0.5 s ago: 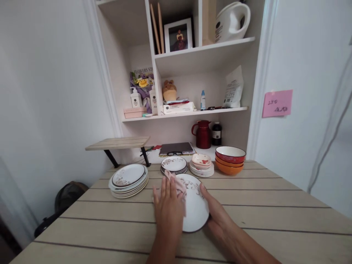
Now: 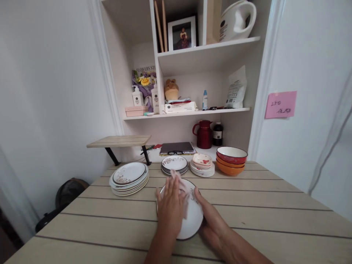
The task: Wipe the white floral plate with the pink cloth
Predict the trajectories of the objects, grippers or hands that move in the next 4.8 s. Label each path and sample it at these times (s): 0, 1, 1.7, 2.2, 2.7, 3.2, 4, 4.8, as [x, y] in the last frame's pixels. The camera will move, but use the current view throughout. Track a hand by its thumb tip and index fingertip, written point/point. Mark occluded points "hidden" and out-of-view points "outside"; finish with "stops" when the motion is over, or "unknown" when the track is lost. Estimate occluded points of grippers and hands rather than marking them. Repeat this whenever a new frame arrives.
white floral plate: [181, 209] [196, 195] [193, 201] [187, 203] [191, 205] [189, 210] [185, 209] [185, 207]
pink cloth: [180, 192] [202, 198] [199, 202] [191, 205] [197, 205] [199, 212] [193, 195] [195, 202]
left hand: [183, 195]/[180, 178] [172, 184]/[166, 176] [175, 188]/[186, 184] [175, 189]/[183, 187] [178, 193]/[180, 183] [201, 228]/[205, 202] [189, 203]/[194, 189] [191, 208]/[198, 187]
right hand: [195, 188]/[183, 190] [207, 180]/[194, 184] [203, 183]/[192, 189] [200, 184]/[187, 188] [201, 182]/[189, 189] [204, 180]/[187, 193] [200, 183]/[188, 191] [198, 184]/[186, 189]

